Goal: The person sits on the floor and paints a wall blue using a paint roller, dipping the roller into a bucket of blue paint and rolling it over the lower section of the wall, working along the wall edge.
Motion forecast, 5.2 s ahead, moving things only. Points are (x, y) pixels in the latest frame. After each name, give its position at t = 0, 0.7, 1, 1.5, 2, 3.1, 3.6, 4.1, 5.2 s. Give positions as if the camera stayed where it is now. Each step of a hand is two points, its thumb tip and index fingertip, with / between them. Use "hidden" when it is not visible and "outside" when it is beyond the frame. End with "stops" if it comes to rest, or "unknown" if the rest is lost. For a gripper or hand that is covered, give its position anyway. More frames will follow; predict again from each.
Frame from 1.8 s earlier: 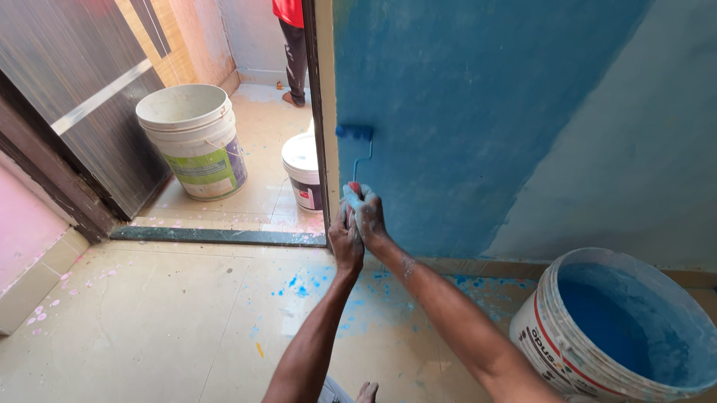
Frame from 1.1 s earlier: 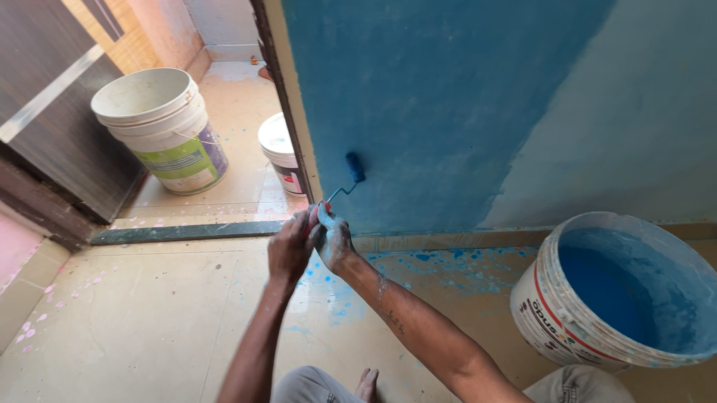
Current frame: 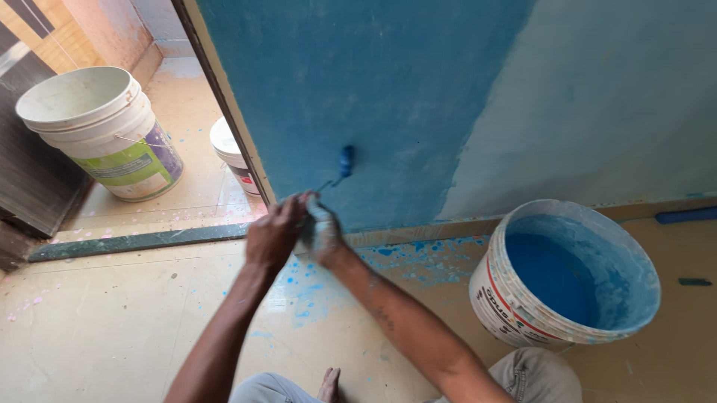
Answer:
small blue paint roller: (330, 182) (337, 190) (413, 179) (332, 182) (457, 127) (416, 195) (461, 120) (427, 172) (441, 157)
left hand: (303, 210)/(295, 196) (320, 226)/(307, 208) (389, 206)/(381, 191) (318, 221)/(302, 205) (433, 176)/(418, 158) (423, 241)/(410, 226) (442, 181)/(427, 161) (421, 220)/(411, 201) (439, 210)/(426, 195)
right hand: (311, 194)/(296, 201) (322, 205)/(313, 208) (400, 191)/(389, 193) (315, 197)/(308, 202) (435, 151)/(426, 158) (405, 220)/(409, 222) (444, 155)/(435, 162) (412, 196)/(409, 209) (429, 188)/(431, 201)

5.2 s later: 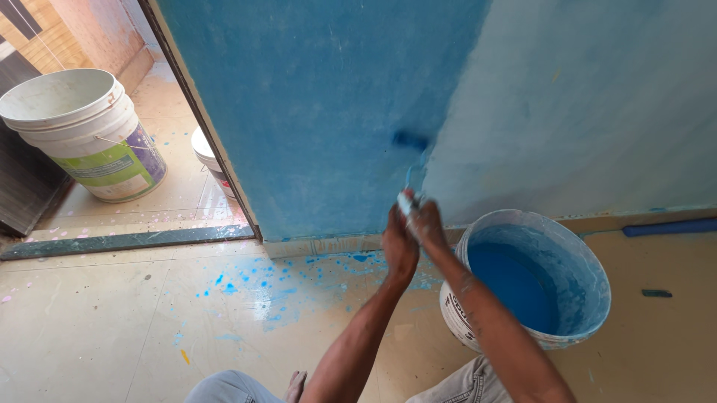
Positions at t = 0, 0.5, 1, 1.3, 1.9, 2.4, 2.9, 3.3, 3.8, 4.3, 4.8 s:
small blue paint roller: (412, 167) (404, 134) (410, 197) (385, 113) (360, 192) (362, 101) (355, 85) (314, 108) (348, 89) (317, 171) outside
left hand: (409, 218)/(398, 204) (422, 191)/(409, 176) (420, 236)/(418, 230) (415, 174)/(409, 163) (370, 234)/(361, 221) (350, 163)/(341, 147) (345, 152)/(338, 135) (291, 173)/(285, 150) (315, 147)/(308, 123) (312, 219)/(304, 205) (334, 60)/(319, 37)
right hand: (401, 196)/(403, 209) (405, 180)/(417, 181) (408, 229)/(419, 229) (396, 163)/(407, 161) (356, 218)/(362, 220) (348, 138)/(347, 155) (342, 120)/(348, 144) (298, 143)/(292, 163) (330, 119)/(320, 142) (303, 198)/(310, 211) (314, 26)/(326, 57)

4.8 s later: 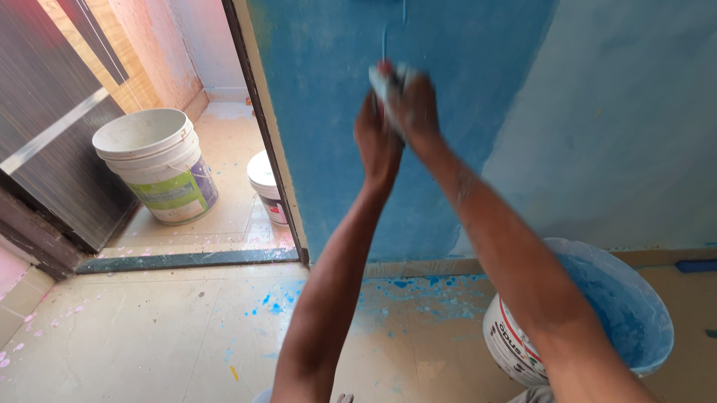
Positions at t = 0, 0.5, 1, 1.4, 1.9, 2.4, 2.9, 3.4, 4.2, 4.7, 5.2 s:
small blue paint roller: (390, 25) (382, 215) (434, 97) (365, 205) (386, 235) (331, 248) (423, 257) (370, 245) (401, 212) (378, 272) (377, 254)
left hand: (394, 102)/(380, 83) (387, 254)/(377, 241) (435, 112)/(426, 92) (344, 250)/(338, 230) (358, 260)/(355, 248) (317, 282)/(307, 265) (405, 268)/(399, 263) (351, 276)/(344, 263) (384, 260)/(375, 243) (378, 304)/(374, 293) (382, 295)/(370, 281)
right hand: (377, 74)/(384, 99) (373, 237)/(380, 244) (441, 109)/(426, 115) (346, 226)/(340, 229) (368, 246)/(358, 247) (315, 262)/(310, 263) (410, 258)/(401, 255) (355, 259)/(347, 263) (391, 238)/(388, 247) (369, 284)/(369, 292) (369, 280)/(372, 290)

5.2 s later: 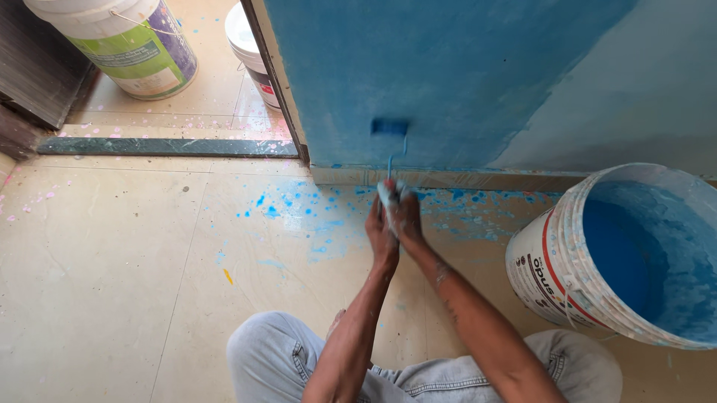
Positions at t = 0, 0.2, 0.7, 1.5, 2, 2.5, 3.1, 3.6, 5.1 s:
small blue paint roller: (394, 154) (389, 176) (389, 179) (369, 138) (368, 140) (373, 145) (359, 149) (346, 145) (364, 145)
left hand: (396, 205)/(383, 186) (388, 216)/(379, 202) (386, 217)/(379, 201) (421, 170)/(428, 155) (410, 178)/(427, 163) (440, 187)/(434, 174) (423, 184)/(410, 170) (345, 193)/(345, 181) (355, 201)/(350, 182)
right hand: (382, 185)/(384, 197) (378, 200)/(380, 211) (378, 202)/(382, 213) (392, 163)/(403, 160) (389, 169)/(401, 164) (388, 176)/(401, 174) (378, 177)/(388, 175) (330, 177)/(340, 183) (348, 182)/(348, 188)

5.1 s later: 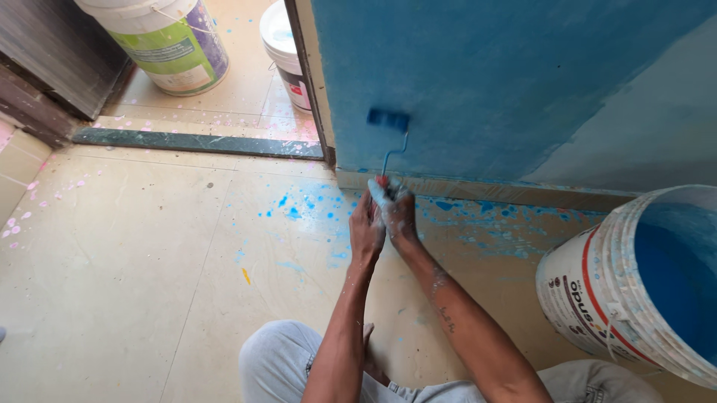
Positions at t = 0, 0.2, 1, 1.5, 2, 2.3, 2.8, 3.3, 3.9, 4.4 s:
small blue paint roller: (392, 151) (394, 158) (420, 130) (428, 168) (444, 188) (485, 148) (487, 163) (449, 192) (484, 144) (563, 39)
left hand: (379, 208)/(375, 188) (387, 208)/(381, 191) (401, 191)/(394, 167) (423, 212)/(410, 191) (438, 223)/(431, 204) (465, 207)/(454, 182) (471, 219)/(460, 195) (453, 233)/(442, 213) (479, 198)/(463, 169) (539, 134)/(516, 98)
right hand: (373, 188)/(373, 193) (377, 192)/(379, 197) (399, 168)/(396, 174) (411, 193)/(410, 200) (427, 206)/(427, 212) (459, 186)/(456, 192) (465, 196)/(461, 203) (437, 214)/(435, 222) (467, 174)/(460, 182) (527, 103)/(520, 101)

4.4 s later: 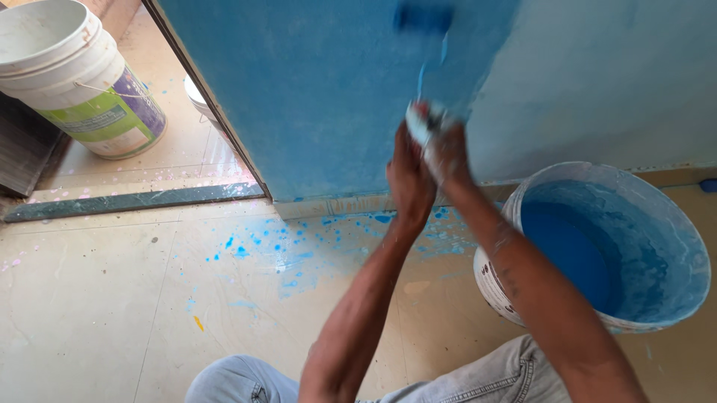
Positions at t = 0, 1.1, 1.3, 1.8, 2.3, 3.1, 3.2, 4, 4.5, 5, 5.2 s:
small blue paint roller: (427, 65) (365, 148) (354, 64) (342, 104) (331, 162) (316, 177) (315, 149) (398, 98) (360, 163) (403, 131) (385, 183)
left hand: (428, 143)/(405, 116) (377, 197)/(365, 180) (362, 146)/(345, 125) (351, 169)/(335, 147) (342, 205)/(331, 191) (324, 220)/(315, 205) (323, 202)/(314, 186) (370, 168)/(359, 142) (359, 209)/(345, 188) (393, 196)/(379, 170) (383, 226)/(369, 207)
right hand: (414, 119)/(410, 119) (362, 180)/(363, 190) (348, 127)/(349, 134) (335, 145)/(334, 157) (329, 192)/(332, 207) (310, 206)/(312, 217) (311, 189)/(312, 202) (384, 149)/(370, 148) (361, 194)/(352, 196) (402, 173)/(392, 175) (382, 208)/(374, 209)

